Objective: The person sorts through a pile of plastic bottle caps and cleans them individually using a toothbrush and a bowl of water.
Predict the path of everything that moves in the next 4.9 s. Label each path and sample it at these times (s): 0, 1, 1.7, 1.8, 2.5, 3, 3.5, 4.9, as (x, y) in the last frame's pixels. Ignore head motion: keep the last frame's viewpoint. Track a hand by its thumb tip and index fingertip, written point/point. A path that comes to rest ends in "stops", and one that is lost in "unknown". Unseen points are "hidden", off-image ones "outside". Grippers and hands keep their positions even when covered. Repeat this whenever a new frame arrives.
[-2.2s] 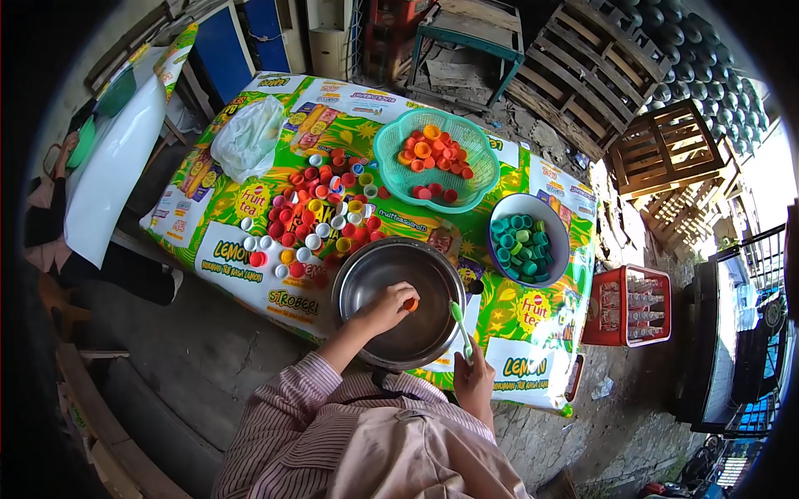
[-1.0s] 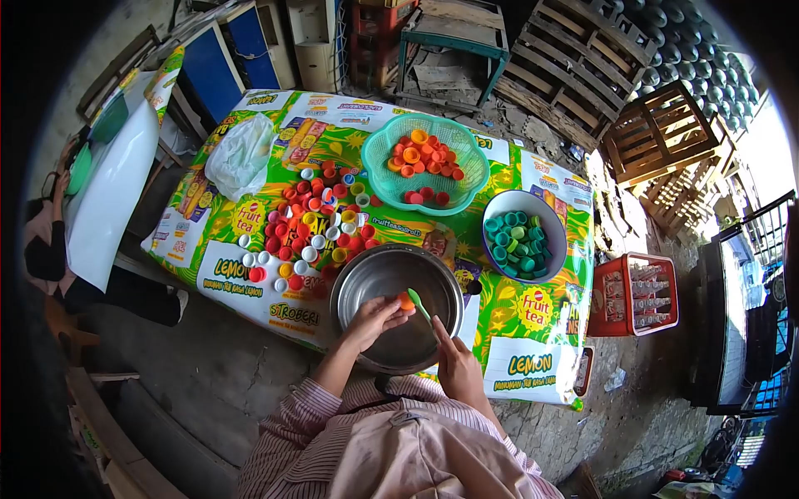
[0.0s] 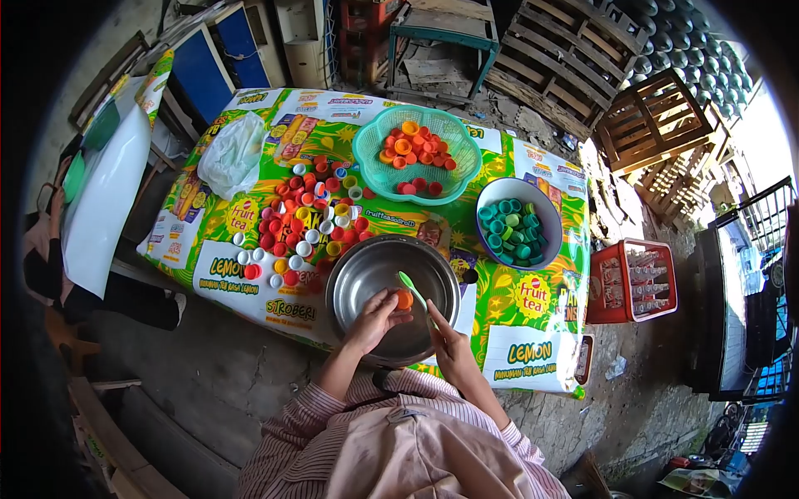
left hand: (392, 294)/(402, 290) (397, 298)/(383, 262) (399, 302)/(368, 251) (397, 304)/(370, 253) (395, 307)/(374, 257) (395, 308)/(374, 258) (390, 305)/(369, 255) (396, 308)/(398, 286)

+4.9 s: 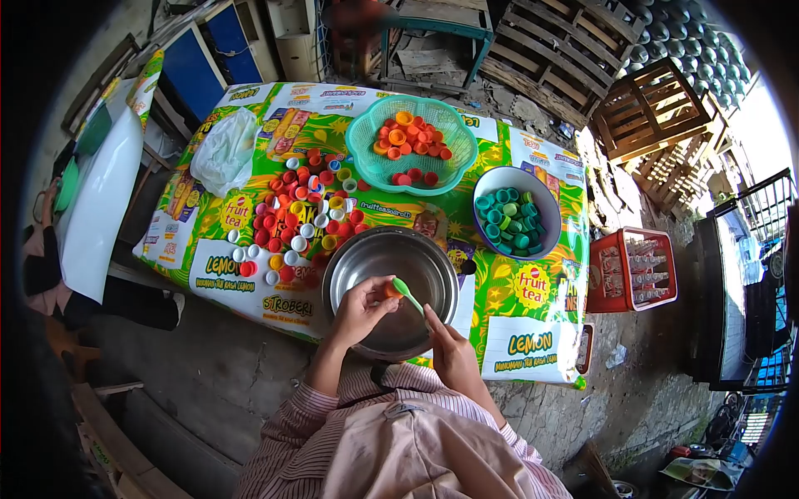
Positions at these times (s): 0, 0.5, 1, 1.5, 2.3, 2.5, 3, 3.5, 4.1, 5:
green and white toothbrush: (415, 302) (423, 300) (417, 292) (405, 298) (409, 296) (430, 289) (431, 304) (433, 304) (438, 296) (427, 310)
orange bottle cap: (392, 289) (380, 277) (391, 275) (386, 282) (386, 289) (383, 283) (384, 301) (405, 173) hidden hidden
left hand: (394, 302)/(394, 279) (361, 270)/(392, 270) (376, 270)/(399, 265) (377, 283)/(388, 270) (377, 290)/(385, 283) (381, 289)/(381, 275) (388, 306)/(390, 288) (402, 177)/(403, 164) (351, 202)/(343, 183) (309, 193)/(300, 179)
right hand: (431, 338)/(429, 306) (434, 341)/(435, 307) (432, 331)/(429, 298) (422, 334)/(416, 303) (429, 333)/(422, 300) (448, 330)/(444, 298) (453, 344)/(446, 310) (448, 340)/(447, 312) (452, 333)/(453, 303) (427, 336)/(433, 323)

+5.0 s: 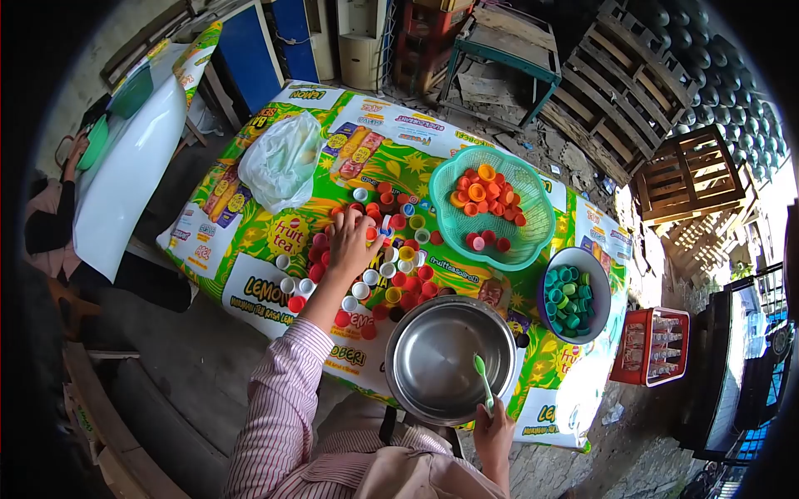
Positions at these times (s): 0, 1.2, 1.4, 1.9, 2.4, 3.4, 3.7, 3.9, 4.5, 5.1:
green and white toothbrush: (486, 384) (429, 292) (447, 291) (465, 291) (450, 285) (485, 301) (479, 306) (477, 313) (482, 325) (493, 339)
red-orange bottle cap: (371, 233) (405, 331) (417, 331) (425, 327) (423, 326) (449, 334) (445, 341) (445, 348) (451, 360) (462, 376)
white bottle cap: hidden (398, 328) (411, 329) (417, 324) (416, 323) (318, 263) (303, 253) stops
left hand: (380, 237)/(373, 220) (406, 347)/(390, 282) (411, 343)/(401, 284) (419, 333)/(406, 275) (421, 338)/(404, 273) (325, 269)/(315, 257) (319, 256)/(309, 243) (334, 270)/(328, 261) (332, 299)/(323, 287) (336, 282)/(329, 266)
right hand: (482, 408)/(489, 397) (411, 331)/(414, 324) (417, 331)/(422, 325) (426, 323)/(429, 319) (428, 323)/(433, 320) (456, 334)/(458, 333) (453, 341)/(455, 339) (453, 348)/(455, 346) (459, 358)/(459, 356) (470, 374)/(471, 373)

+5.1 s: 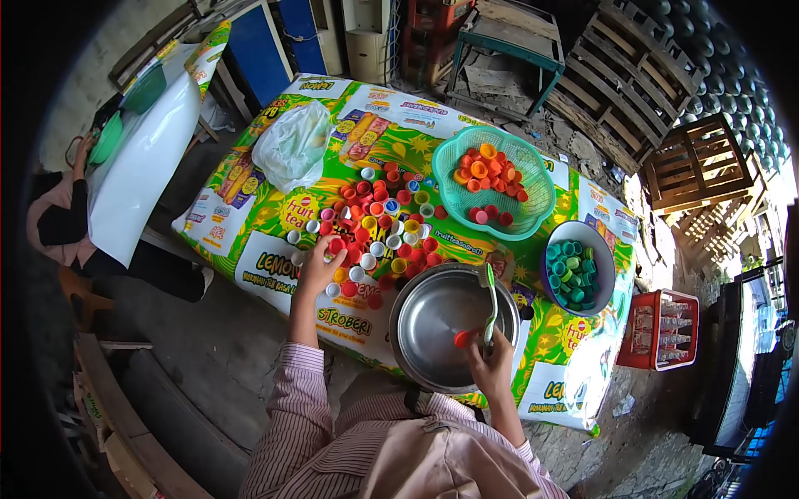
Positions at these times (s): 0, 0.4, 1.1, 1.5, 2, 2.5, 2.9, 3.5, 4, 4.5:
green and white toothbrush: (493, 302) (484, 305) (523, 318) (548, 358) (547, 364) (507, 350) (489, 342) (483, 346) stops
red-orange bottle cap: (463, 339) (453, 339) (458, 334) (454, 321) (456, 324) (468, 324) (468, 323) (464, 321) (466, 328) (467, 328)
left hand: (344, 253)/(337, 238) (353, 260)/(343, 230) (457, 344)/(462, 319) (455, 330)/(463, 311) (454, 333)/(464, 311) (467, 333)/(470, 308) (461, 329)/(468, 313) (461, 330)/(462, 295) (463, 337)/(465, 298) (463, 337)/(465, 296)
right hand: (471, 337)/(472, 336) (461, 339)/(463, 336) (496, 344)/(497, 338) (519, 379)/(518, 373) (518, 386)/(519, 378) (506, 387)/(517, 358) (498, 377)/(505, 349) (490, 378)/(497, 350) (493, 382)/(499, 354) (496, 386)/(500, 356)

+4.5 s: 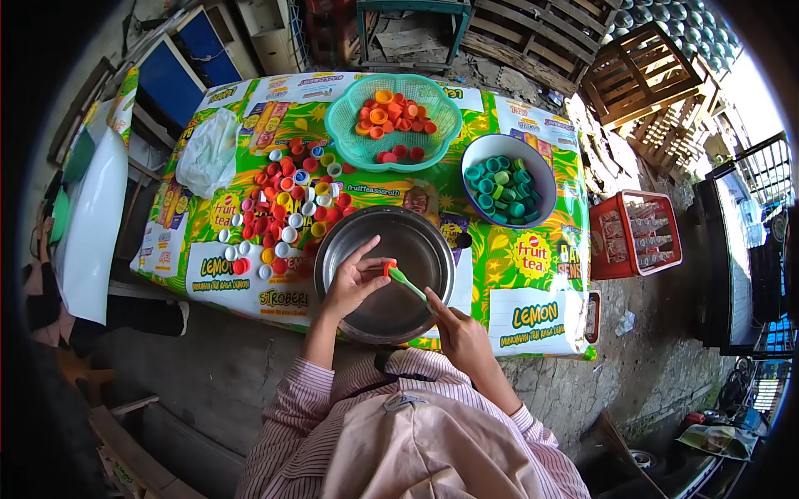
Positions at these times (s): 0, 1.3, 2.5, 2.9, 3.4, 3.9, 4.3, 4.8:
green and white toothbrush: (413, 288) (418, 277) (414, 276) (413, 271) (412, 282) (434, 280) stops
red-orange bottle cap: (390, 268) (385, 266) (384, 262) (383, 266) (385, 263) (371, 249) (370, 259) (376, 264)
left hand: (387, 279)/(379, 237) (383, 279)/(385, 260) (376, 264)/(393, 255) (372, 257)/(391, 275) (381, 256)/(387, 266) (354, 228)/(376, 267) (353, 234)/(371, 284) (385, 270)/(383, 261)
right hand: (439, 323)/(431, 288) (437, 317)/(434, 281) (438, 312)/(431, 277) (435, 308)/(429, 273) (432, 317)/(427, 285) (453, 320)/(450, 286) stops

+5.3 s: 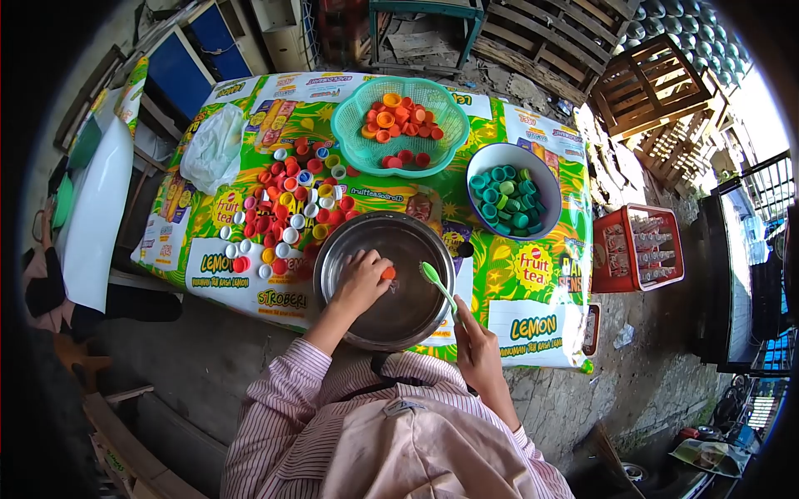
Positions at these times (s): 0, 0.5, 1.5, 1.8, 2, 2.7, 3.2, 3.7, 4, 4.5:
green and white toothbrush: (442, 288) (427, 282) (418, 280) (421, 281) (419, 283) (434, 287) (434, 287) (441, 288) (440, 290) (448, 284)
red-orange bottle cap: (388, 272) (390, 262) (394, 269) (394, 260) (391, 259) (386, 267) (380, 271) (395, 292) (396, 294) (397, 257)
left hand: (390, 286)/(393, 272) (380, 259)/(398, 259) (384, 262)/(397, 270) (394, 267)/(397, 256) (391, 271)/(391, 255) (390, 280)/(385, 262) (381, 282)/(383, 262) (393, 312)/(388, 273) (395, 315)/(386, 278) (397, 273)/(394, 245)
right hand: (459, 328)/(459, 296) (445, 324)/(446, 289) (441, 318)/(441, 283) (439, 325)/(439, 294) (437, 325)/(434, 295) (456, 331)/(452, 297) (455, 328)/(450, 296) (458, 335)/(459, 300) (458, 335)/(458, 301) (466, 330)/(466, 291)

